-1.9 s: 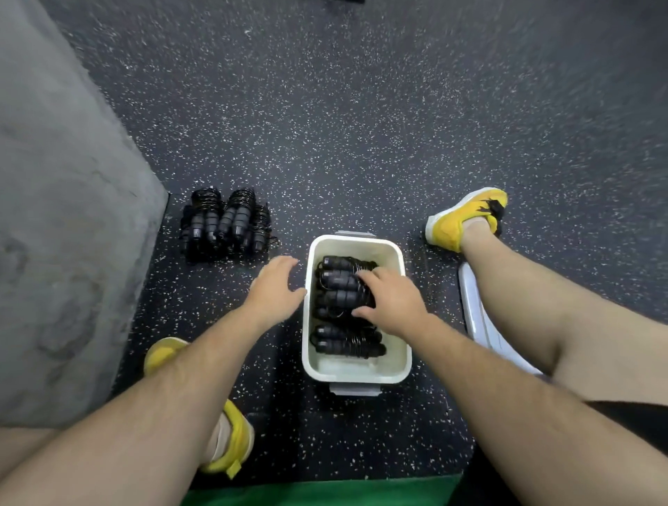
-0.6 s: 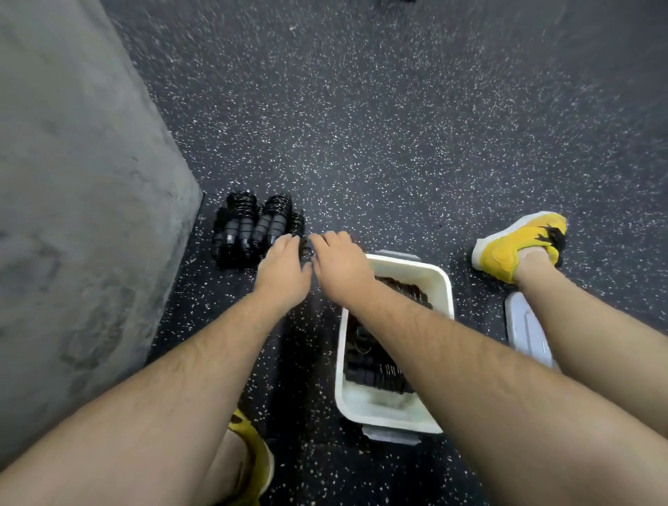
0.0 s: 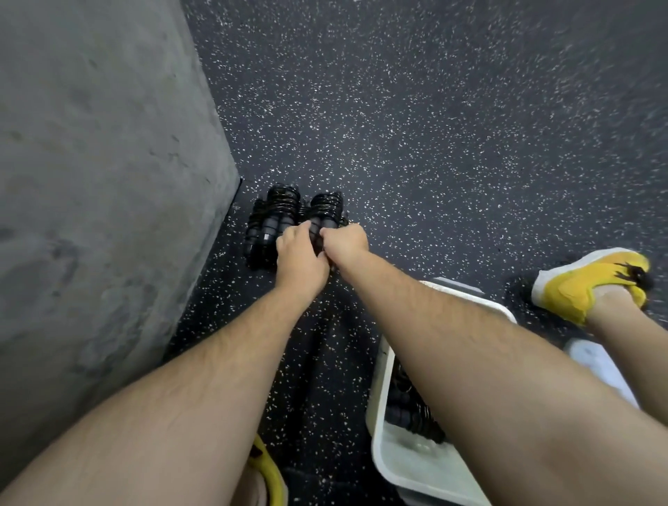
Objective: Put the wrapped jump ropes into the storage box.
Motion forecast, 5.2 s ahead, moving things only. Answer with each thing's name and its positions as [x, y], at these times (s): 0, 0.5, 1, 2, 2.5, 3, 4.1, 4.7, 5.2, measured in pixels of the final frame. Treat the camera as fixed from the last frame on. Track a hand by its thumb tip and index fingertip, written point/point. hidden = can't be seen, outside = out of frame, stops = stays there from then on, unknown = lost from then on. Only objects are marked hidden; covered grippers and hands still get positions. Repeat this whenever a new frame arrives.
black wrapped jump rope: [325, 219] [439, 282] [457, 440] [441, 442] hidden hidden [526, 491] stops
black wrapped jump rope: [280, 214] [280, 214] [280, 214] [280, 214] [280, 214] [284, 209] [452, 446] [432, 446] [427, 444]
left hand: [319, 250]/[307, 222] [419, 326]/[410, 263] [421, 451]/[439, 409] [421, 395]/[417, 384] [318, 259]/[309, 246] [288, 245]/[283, 212] [469, 474]/[457, 444] [440, 449]/[431, 443] [419, 446]/[428, 428]
right hand: [321, 234]/[325, 241] [445, 314]/[472, 285] [454, 462]/[463, 417] [431, 403]/[446, 378] [330, 273]/[325, 241] [300, 251]/[294, 220] [467, 486]/[461, 431] [438, 478]/[430, 444] [452, 475]/[443, 434]

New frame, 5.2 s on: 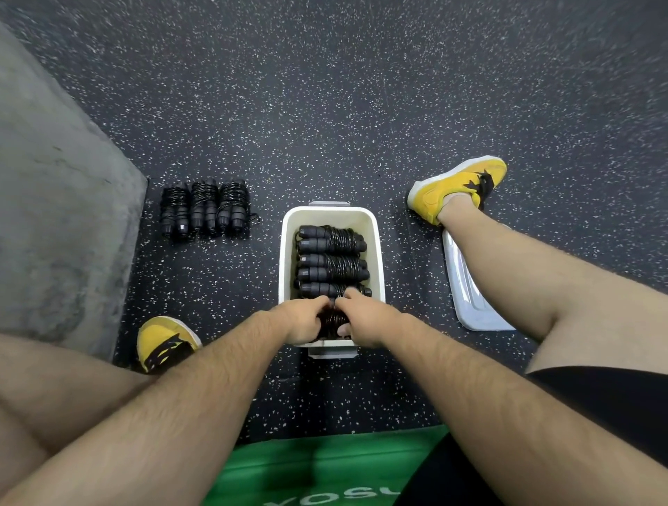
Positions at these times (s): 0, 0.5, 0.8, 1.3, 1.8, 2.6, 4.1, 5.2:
black wrapped jump rope: [234, 206] [234, 206] [234, 206] [234, 206] [234, 206] [235, 206] [330, 238] [331, 229]
left hand: [316, 318]/[327, 308] [329, 325]/[334, 319] [333, 326]/[335, 317] [332, 303]/[328, 301] [243, 216]/[244, 214] [231, 224]/[218, 206] [317, 245]/[322, 220] [214, 215]/[204, 192]
right hand: [341, 329]/[336, 307] [344, 329]/[340, 306] [348, 330]/[343, 313] [338, 304]/[336, 303] [249, 224]/[245, 205] [233, 221]/[230, 211] [345, 249]/[337, 224] [221, 221]/[212, 200]

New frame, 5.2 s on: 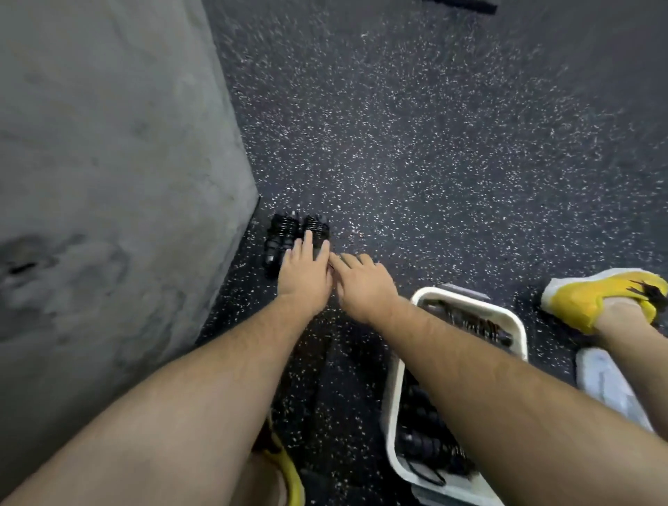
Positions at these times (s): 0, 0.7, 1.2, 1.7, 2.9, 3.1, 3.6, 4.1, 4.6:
black wrapped jump rope: [315, 234] [327, 273] [377, 268] [437, 351] [428, 355] [410, 343] stops
black wrapped jump rope: [280, 241] [280, 241] [280, 241] [280, 241] [280, 241] [280, 241] [280, 241] [304, 242] [465, 416]
left hand: [329, 265]/[324, 236] [327, 300]/[323, 291] [370, 277]/[371, 268] [451, 401]/[464, 356] [431, 382]/[444, 352] [427, 353]/[430, 339] [298, 256]/[285, 229] [303, 267]/[285, 226] [446, 433]/[462, 374]
right hand: [338, 277]/[333, 249] [345, 297]/[346, 265] [397, 303]/[403, 248] [460, 410]/[484, 364] [469, 409]/[468, 373] [442, 380]/[440, 349] [323, 280]/[315, 243] [328, 268]/[318, 228] [472, 438]/[471, 366]

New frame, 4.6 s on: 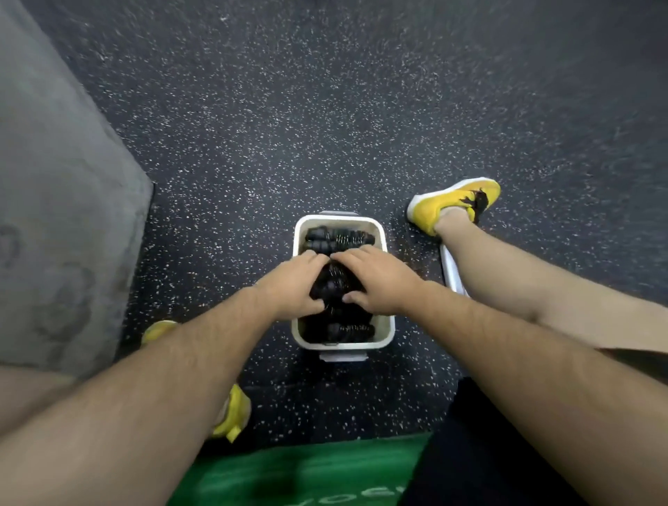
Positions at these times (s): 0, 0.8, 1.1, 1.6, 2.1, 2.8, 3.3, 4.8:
black wrapped jump rope: [334, 286] [340, 314] [338, 315] [346, 309] hidden hidden hidden hidden
light gray plastic box lid: [452, 271] [452, 271] [452, 271] [452, 271] [452, 271] [477, 285] [497, 277] [339, 281]
left hand: [325, 302]/[331, 263] [315, 317]/[329, 290] [314, 314]/[329, 288] [343, 289]/[342, 280] [551, 190]/[529, 175] [483, 300]/[468, 276] [494, 278]/[485, 251] [336, 285]/[306, 257]
right hand: [343, 300]/[335, 255] [355, 321]/[347, 291] [355, 319]/[347, 291] [361, 281]/[356, 275] [545, 210]/[546, 185] [503, 299]/[524, 278] [507, 290]/[546, 277] [346, 293]/[395, 269]

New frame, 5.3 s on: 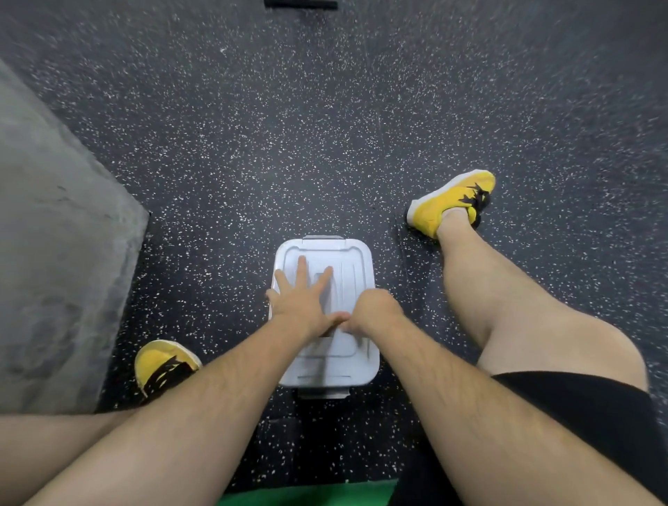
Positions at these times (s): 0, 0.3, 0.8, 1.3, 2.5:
left hand: [350, 311]/[328, 264] [347, 312]/[326, 264] [348, 311]/[327, 265] [343, 312]/[327, 267] [317, 367]/[322, 341]
right hand: [345, 322]/[369, 316] [333, 253]/[346, 229] [330, 257]/[330, 239] [353, 335]/[341, 280] [332, 366]/[333, 323]

